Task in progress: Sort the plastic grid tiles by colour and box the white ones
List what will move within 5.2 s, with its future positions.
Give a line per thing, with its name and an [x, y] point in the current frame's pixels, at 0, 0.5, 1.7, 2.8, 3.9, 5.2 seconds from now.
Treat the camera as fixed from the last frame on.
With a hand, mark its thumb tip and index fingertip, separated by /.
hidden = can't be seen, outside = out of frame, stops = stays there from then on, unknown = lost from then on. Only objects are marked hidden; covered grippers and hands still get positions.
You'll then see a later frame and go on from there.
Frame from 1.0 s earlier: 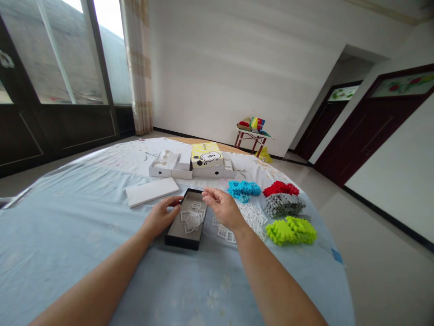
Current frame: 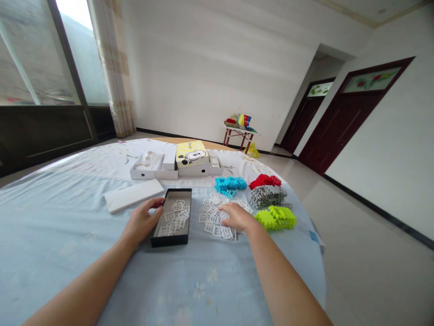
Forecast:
bunch of white grid tiles: hidden [219, 217] [227, 204] hidden hidden hidden
right hand: [223, 224]/[218, 210] [218, 224]/[215, 212] [221, 208]/[221, 206] [232, 204]/[234, 197] [231, 205]/[226, 197] [218, 214]/[214, 206]

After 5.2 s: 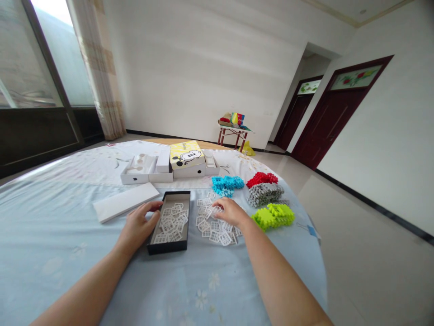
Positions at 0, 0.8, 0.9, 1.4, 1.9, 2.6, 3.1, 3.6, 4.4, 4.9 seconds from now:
bunch of white grid tiles: [215, 212] [199, 199] [184, 213] hidden hidden hidden hidden hidden hidden hidden
bunch of white grid tiles: hidden hidden hidden hidden hidden hidden hidden hidden [228, 203] [177, 217]
right hand: [217, 215]/[212, 207] [200, 204]/[198, 197] [189, 213]/[187, 201] [225, 212]/[222, 202] [192, 227]/[187, 205] [196, 217]/[199, 192] [224, 225]/[220, 207] unknown

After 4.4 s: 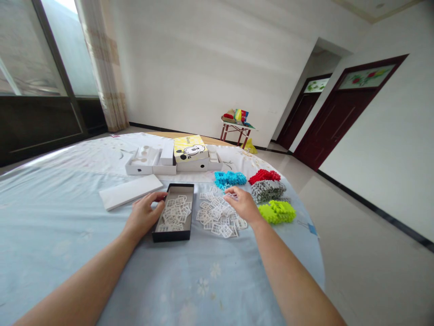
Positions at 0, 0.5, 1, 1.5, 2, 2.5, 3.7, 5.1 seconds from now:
bunch of white grid tiles: [231, 197] [181, 208] hidden hidden hidden hidden hidden hidden
bunch of white grid tiles: hidden hidden hidden hidden hidden hidden [214, 215] [193, 193]
right hand: [226, 197]/[225, 193] [184, 194]/[183, 185] [202, 195]/[204, 189] [202, 204]/[202, 195] [204, 208]/[203, 196] [210, 202]/[209, 200] [211, 231]/[209, 209] [191, 189]/[191, 180]

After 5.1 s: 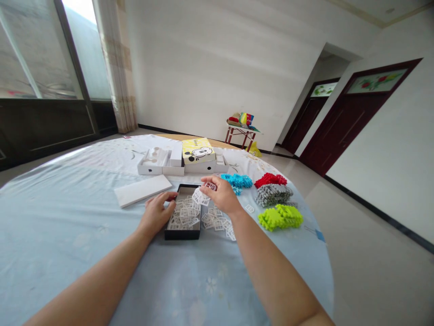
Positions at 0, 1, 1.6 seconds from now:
right hand: [201, 189]/[201, 181] [208, 225]/[207, 212] [213, 221]/[209, 207]

